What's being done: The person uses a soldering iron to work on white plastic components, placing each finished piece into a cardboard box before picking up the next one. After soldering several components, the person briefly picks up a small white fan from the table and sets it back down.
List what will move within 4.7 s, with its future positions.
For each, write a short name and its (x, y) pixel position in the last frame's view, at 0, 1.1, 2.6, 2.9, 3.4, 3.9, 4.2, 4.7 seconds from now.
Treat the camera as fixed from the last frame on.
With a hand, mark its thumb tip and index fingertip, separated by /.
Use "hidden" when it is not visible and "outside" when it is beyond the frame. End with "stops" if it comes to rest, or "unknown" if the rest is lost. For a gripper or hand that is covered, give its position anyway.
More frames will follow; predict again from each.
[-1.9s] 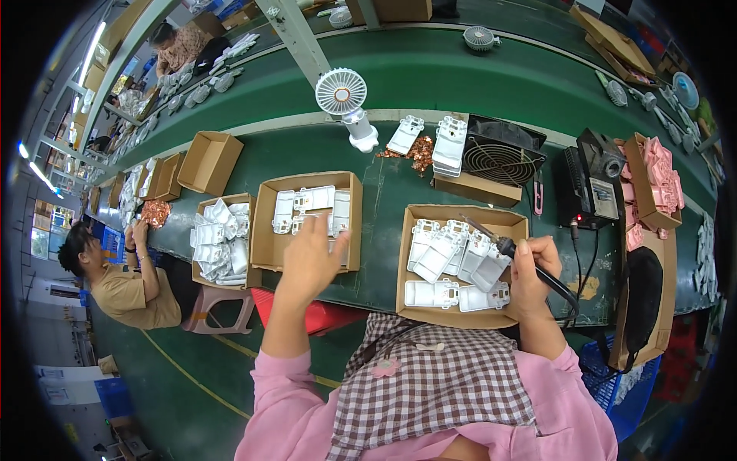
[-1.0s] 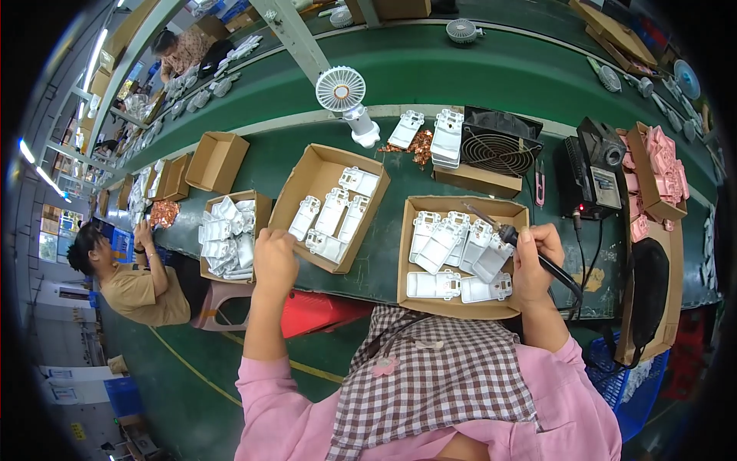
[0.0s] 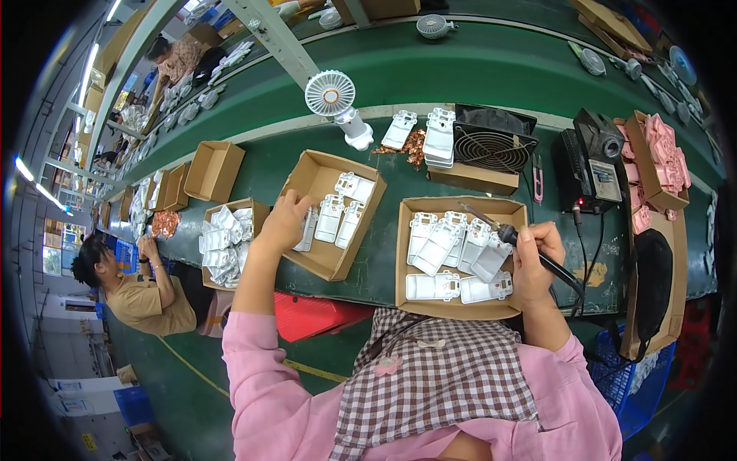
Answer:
stack of white plastic parts: (304, 227) (326, 210) (324, 210) (343, 216) (347, 207) (396, 210) (433, 213) (436, 212)
left hand: (295, 222)/(307, 203) (331, 211)/(321, 199) (328, 215)/(316, 193) (339, 236)/(332, 203) (344, 222)/(327, 187) (402, 223)/(407, 189) (450, 221)/(433, 196) (453, 221)/(435, 198)

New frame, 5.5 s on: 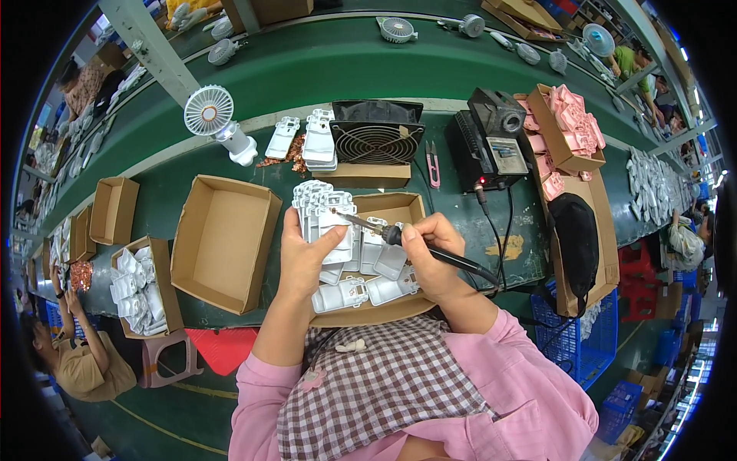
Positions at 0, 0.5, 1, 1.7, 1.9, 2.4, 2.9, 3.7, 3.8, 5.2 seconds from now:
black soldering iron: (411, 242) (412, 242) (412, 242) (427, 249) (421, 248) (409, 247) (408, 246) hidden hidden (407, 243)
right hand: (405, 231)/(410, 236) (405, 232)/(412, 236) (405, 229)/(411, 237) (425, 239)/(430, 242) (421, 239)/(426, 243) (404, 233)/(413, 243) (403, 233)/(411, 243) unknown

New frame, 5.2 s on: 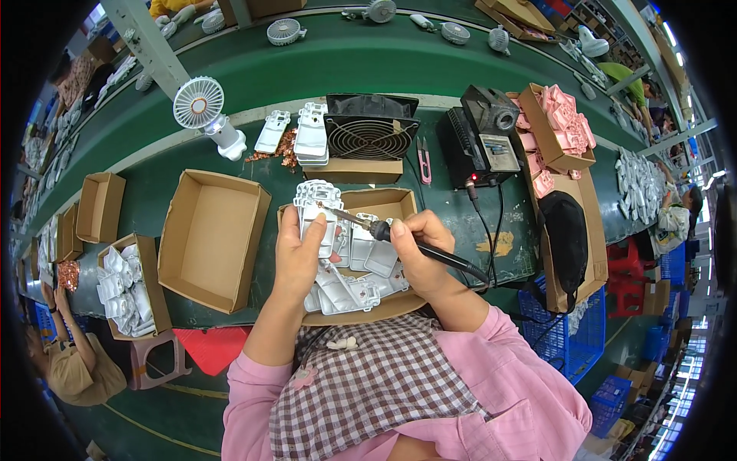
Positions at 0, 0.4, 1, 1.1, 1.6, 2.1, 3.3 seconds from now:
black soldering iron: (400, 239) (401, 239) (402, 239) (402, 239) (405, 237) (417, 241) (399, 240)
left hand: (321, 214)/(321, 210) (322, 214)/(321, 210) (327, 217)/(326, 210) (327, 217)/(327, 210) (328, 218)/(326, 209) (345, 225)/(325, 198) (322, 216)/(322, 210)

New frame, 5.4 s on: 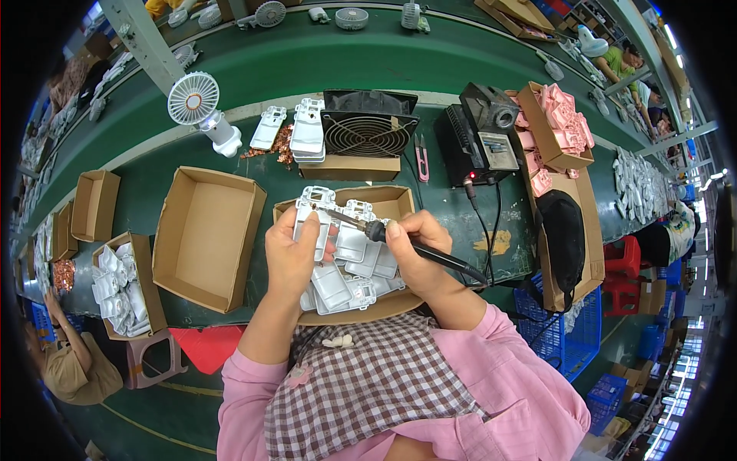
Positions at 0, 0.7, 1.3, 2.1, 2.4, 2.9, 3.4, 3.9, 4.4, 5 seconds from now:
black soldering iron: (395, 239) (393, 239) (395, 238) (414, 235) (416, 233) (470, 245) (417, 253) (417, 254) (408, 248) (408, 273)
shallow cardboard box: (207, 237) (207, 237) (207, 237) (207, 237) (207, 237) (207, 237) (207, 237) (207, 237) (207, 237) (301, 307)
cardboard box of white plastic parts: (348, 255) (348, 255) (348, 255) (348, 255) (345, 252) (234, 299) (81, 170) (158, 91) (104, 116) (104, 116)
stack of white plastic parts: (314, 219) (315, 220) (319, 222) (325, 238) hidden hidden hidden hidden hidden hidden
left hand: (315, 214)/(326, 213) (314, 214)/(326, 214) (320, 218)/(331, 217) (290, 243)/(271, 226) (290, 278)/(284, 278) (155, 332)/(160, 315) (53, 213)/(56, 225) (141, 115)/(147, 115) (191, 217)/(185, 214) (296, 370)/(309, 360)
right hand: (388, 229)/(396, 234) (386, 229)/(393, 236) (389, 228)/(395, 232) (412, 223)/(417, 231) (413, 221)/(418, 227) (472, 230)/(477, 232) (410, 240)/(418, 243) (408, 249)/(418, 248) (396, 254)/(411, 243) (400, 282)/(409, 266)

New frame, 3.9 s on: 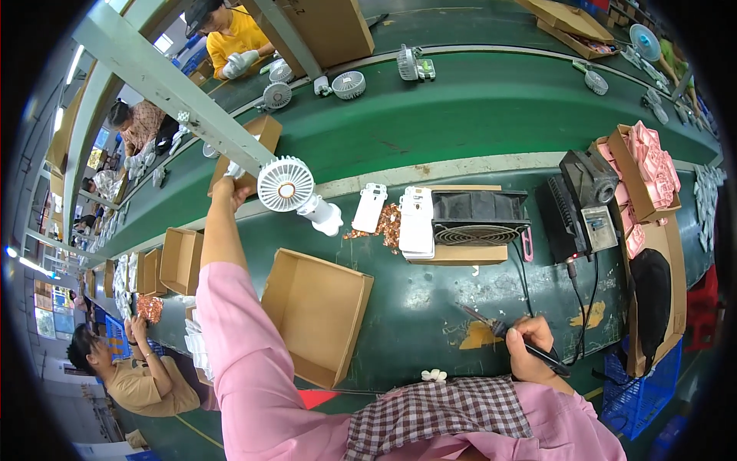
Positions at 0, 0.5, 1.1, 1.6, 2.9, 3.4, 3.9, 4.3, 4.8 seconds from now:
black soldering iron: (516, 339) (509, 335) (506, 362) (478, 364) (537, 337) (533, 337) stops
shallow cardboard box: (316, 316) (316, 316) (397, 412) (465, 367) stops
cardboard box of white plastic parts: (245, 158) (181, 230) stops
cardboard box heaped with white plastic parts: (199, 343) (199, 343) (199, 343) (230, 319) (323, 313) stops
stack of white plastic parts: hidden hidden hidden hidden hidden (298, 305) (309, 330) (335, 332) (303, 325)
left hand: (230, 177)/(237, 176) (297, 299)/(289, 291) (389, 436)/(403, 429) (188, 330)/(188, 332) (295, 299)/(282, 279) (296, 310)/(284, 304) (314, 333)/(301, 320) (344, 350)/(327, 323) (296, 348)/(290, 322)
right hand: (509, 334)/(518, 332) (498, 340)/(512, 330) (498, 370)/(507, 355) (466, 371)/(475, 357) (536, 334)/(540, 326) (529, 336)/(533, 329) stops

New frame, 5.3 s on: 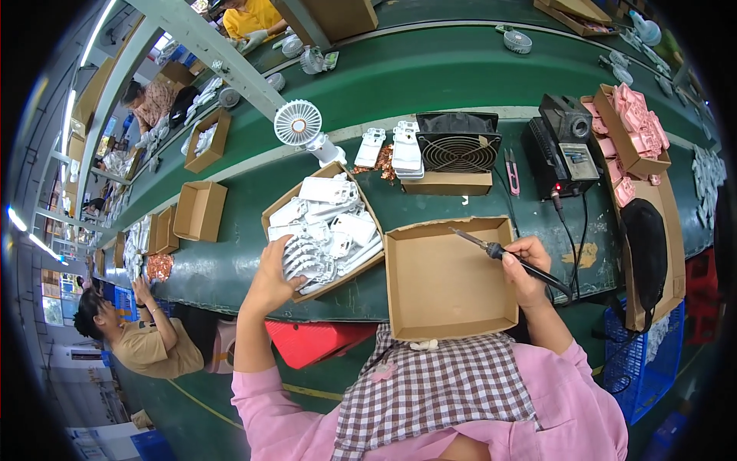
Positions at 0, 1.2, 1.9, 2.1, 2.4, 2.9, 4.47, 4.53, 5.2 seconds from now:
black soldering iron: (511, 259) (506, 250) (504, 250) (504, 249) (503, 248) (502, 246) (489, 249) stops
stack of white plastic parts: (305, 258) (322, 210) (326, 222) (326, 225) (324, 227) (280, 208) (396, 203) (396, 204) hidden
left hand: (301, 279)/(290, 236) (320, 237)/(318, 191) (320, 256)/(321, 205) (322, 257)/(318, 208) (324, 257)/(317, 209) (276, 229)/(283, 199) (420, 218)/(368, 191) (420, 218)/(369, 191) unknown
right hand: (506, 258)/(511, 252) (501, 248)/(505, 244) (499, 249)/(503, 244) (499, 248)/(503, 244) (498, 247)/(502, 242) (496, 245)/(500, 240) (480, 246)/(490, 241) stops

